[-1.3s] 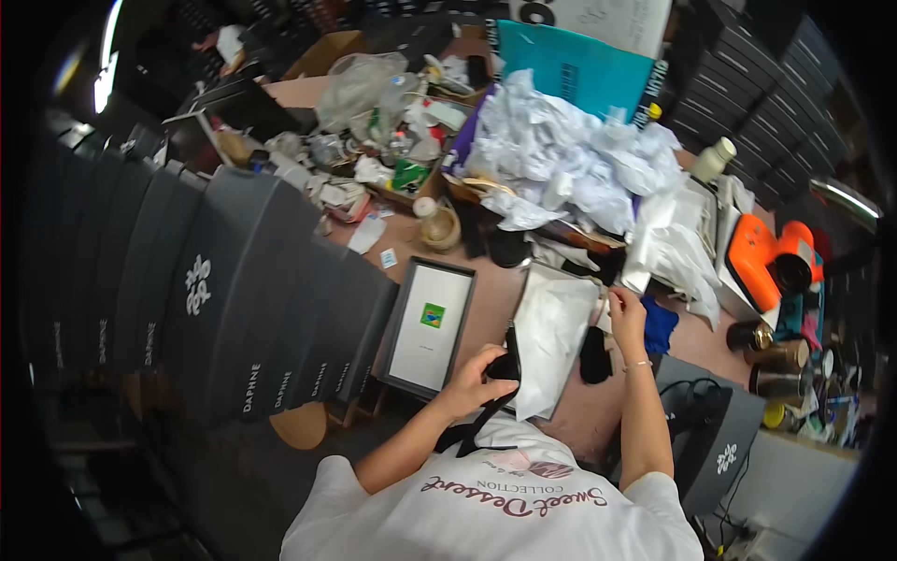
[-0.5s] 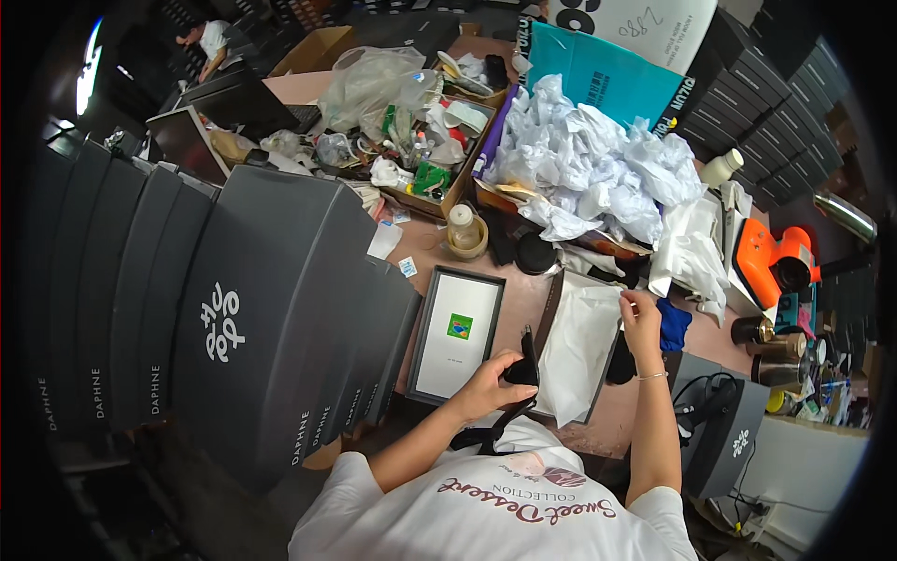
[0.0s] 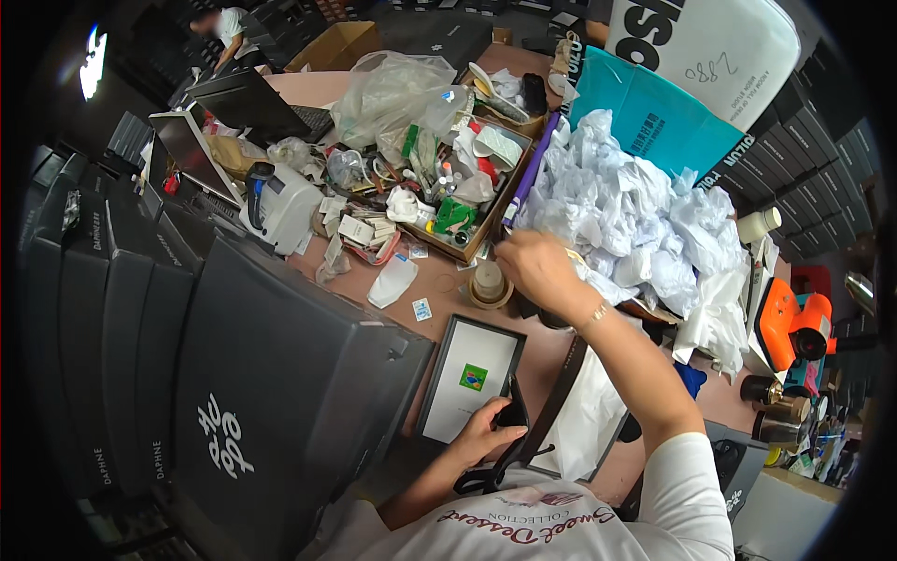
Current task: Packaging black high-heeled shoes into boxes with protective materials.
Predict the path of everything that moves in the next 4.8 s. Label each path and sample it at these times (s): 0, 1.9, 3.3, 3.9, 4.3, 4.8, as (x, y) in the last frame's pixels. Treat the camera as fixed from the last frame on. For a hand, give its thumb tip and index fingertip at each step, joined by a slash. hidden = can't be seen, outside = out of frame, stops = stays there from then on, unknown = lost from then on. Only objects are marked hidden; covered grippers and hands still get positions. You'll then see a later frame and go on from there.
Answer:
black high-heeled sandal: (513, 424) (515, 476) (516, 455) (513, 450) (501, 434) (495, 430)
small whitish wiping cloth: hidden (564, 466) (552, 465) (543, 442) (531, 329) (493, 275)
left hand: (521, 430)/(521, 409) (526, 497)/(522, 469) (529, 476)/(520, 444) (526, 470)/(518, 439) (517, 453)/(502, 421) (512, 450)/(497, 420)
right hand: (508, 261)/(505, 257) (563, 457)/(560, 450) (553, 450)/(548, 439) (539, 436)/(539, 428) (519, 302)/(521, 300) (497, 282)/(495, 268)

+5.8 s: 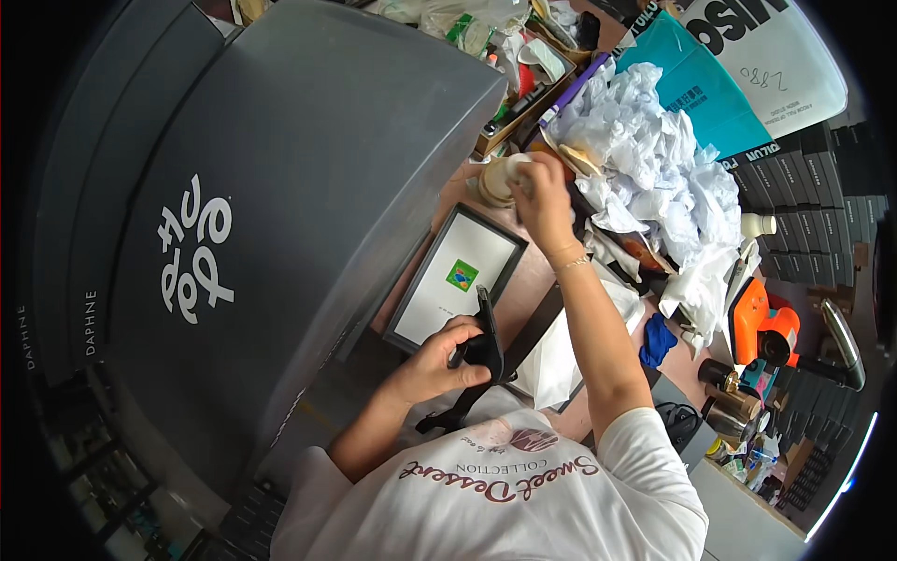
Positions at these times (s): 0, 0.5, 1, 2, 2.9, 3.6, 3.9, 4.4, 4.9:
black high-heeled sandal: (482, 355) (512, 365) (582, 408) (565, 416) (571, 408) (567, 414) stops
small whitish wiping cloth: (520, 175) (569, 344) (585, 423) (570, 443) (576, 428) (561, 442) (555, 446) (563, 437) (579, 441)
left hand: (488, 370)/(489, 348) (517, 338)/(509, 354) (594, 386)/(577, 401) (579, 390)/(562, 404) (579, 394)/(561, 407) (578, 391)/(562, 405) (574, 388)/(561, 402) stops
right hand: (512, 186)/(521, 167) (571, 338)/(569, 330) (578, 439)/(588, 430) (560, 463)/(567, 450) (568, 444)/(584, 437) (555, 457)/(564, 449) (551, 459)/(562, 450) (560, 452)/(568, 443) (573, 450)/(586, 444)

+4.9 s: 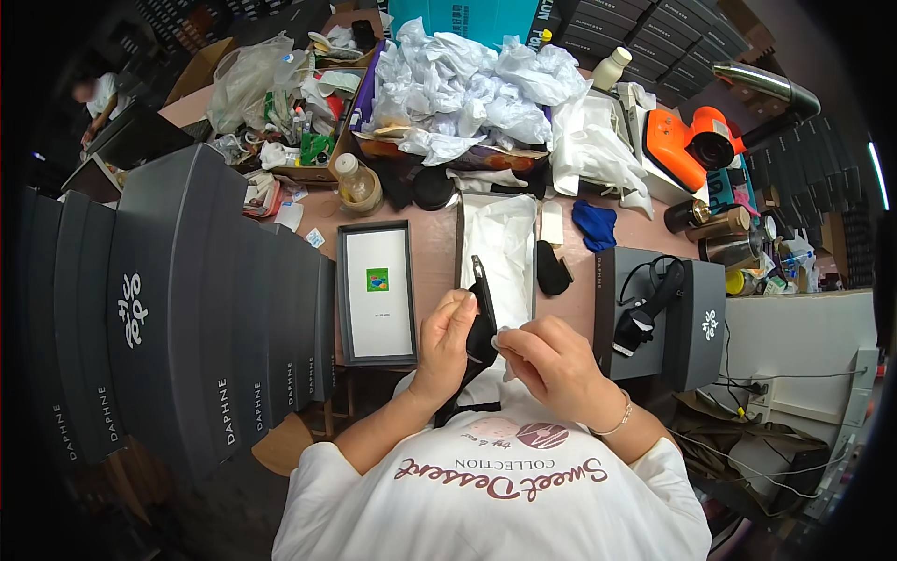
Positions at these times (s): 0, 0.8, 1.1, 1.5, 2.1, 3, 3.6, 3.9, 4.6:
small whitish wiping cloth: (500, 342) (494, 340) (491, 339) (481, 317) (482, 323) (481, 342) (477, 340) (477, 338) (479, 328)
right hand: (508, 356)/(504, 340) (500, 363)/(489, 347) (499, 366)/(486, 347) (492, 355)/(481, 333) (491, 351)/(481, 334) (488, 359)/(481, 343) (486, 362)/(479, 346) (486, 363)/(478, 346) (487, 353)/(481, 337)

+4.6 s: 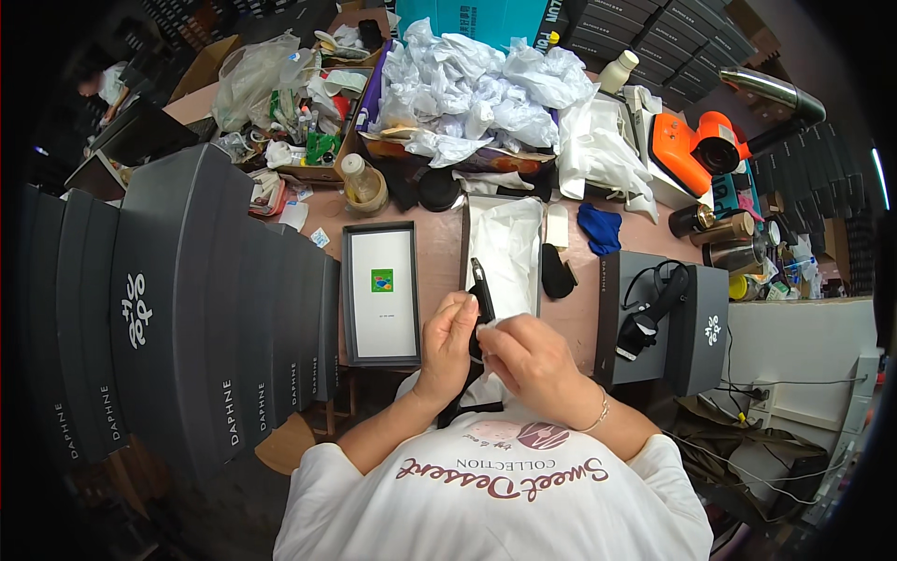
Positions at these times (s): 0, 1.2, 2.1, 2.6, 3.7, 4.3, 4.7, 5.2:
black high-heeled sandal: (479, 320) (477, 319) (478, 336) (424, 317) (440, 328) (401, 304) (438, 325) (449, 342)
small whitish wiping cloth: (485, 331) (481, 318) (512, 316) (462, 302) (360, 167) (410, 142) (444, 136) (374, 173)
clear plastic bottle with white cap: (360, 180) (360, 180) (360, 180) (360, 180) (350, 176) (364, 154) (381, 149) (354, 178)
left hand: (469, 301)/(477, 321) (467, 295)/(479, 317) (461, 300)/(476, 322) (442, 335)/(426, 303) (423, 329)/(426, 332) (398, 312)/(399, 305) (422, 331)/(429, 340) (439, 359)/(447, 353)
right hand: (492, 356)/(487, 340) (490, 335)/(485, 325) (520, 311)/(520, 305) (457, 305)/(456, 295) (363, 168)/(360, 161) (393, 150)/(406, 123) (425, 135)/(445, 115) (377, 178)/(371, 170)

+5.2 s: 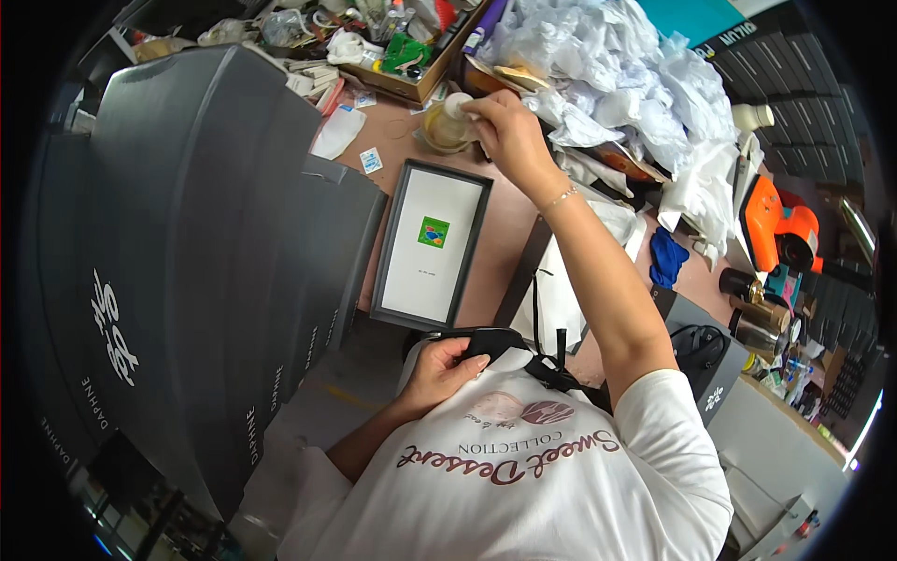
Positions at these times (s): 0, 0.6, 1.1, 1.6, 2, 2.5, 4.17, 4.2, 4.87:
black high-heeled sandal: (499, 344) (516, 387) (520, 386) (516, 386) (526, 388) stops
small whitish wiping cloth: (472, 118) (540, 390) (544, 393) (535, 392) (553, 398) (547, 392) (544, 390) (547, 395) (553, 399)
left hand: (484, 360)/(492, 353) (518, 408)/(528, 393) (523, 409)/(533, 393) stops
right hand: (474, 125)/(469, 113) (547, 408)/(546, 393) (551, 413)/(548, 397) (544, 414)/(539, 397) (557, 420)/(552, 404) stops

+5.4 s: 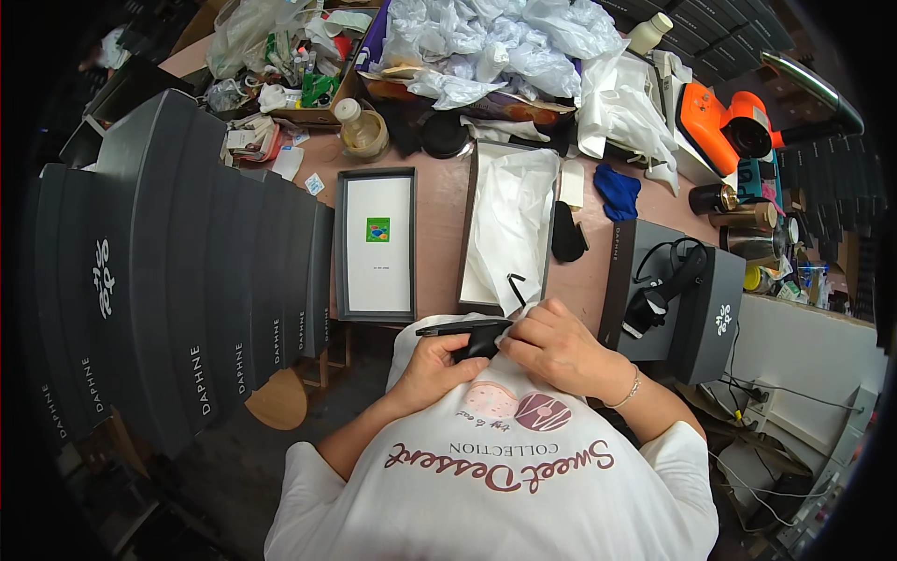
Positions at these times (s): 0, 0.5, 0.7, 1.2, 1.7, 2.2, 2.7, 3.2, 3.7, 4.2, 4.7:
black high-heeled sandal: (482, 338) (474, 336) (478, 336) (483, 335) (481, 335) (475, 334) (472, 332) (455, 296) (455, 253) (461, 252) (502, 264)
small whitish wiping cloth: (505, 338) (491, 329) (495, 332) (507, 334) (504, 336) (490, 331) (486, 333) (433, 144) (436, 156) stops
white tissue paper sheet: (513, 220) (513, 220) (513, 220) (513, 220) (513, 220) (513, 220) (513, 220) (513, 220) (513, 220) (513, 220) (551, 239)
left hand: (484, 362)/(494, 347) (485, 362)/(495, 345) (486, 363)/(496, 346) (483, 362)/(493, 346) (484, 362)/(494, 344) (485, 358)/(497, 341) (486, 358)/(498, 341) (435, 311)/(441, 295) (400, 220)/(418, 227) (447, 259)/(459, 237) (499, 298)/(493, 263)
right hand: (522, 359)/(504, 344) (510, 352)/(494, 339) (518, 354)/(499, 339) (526, 350)/(512, 339) (522, 351)/(504, 340) (512, 346)/(494, 334) (506, 347)/(492, 338) (426, 133)/(429, 101) (446, 283)/(443, 226) (449, 259)/(460, 207) (527, 160)/(509, 163)

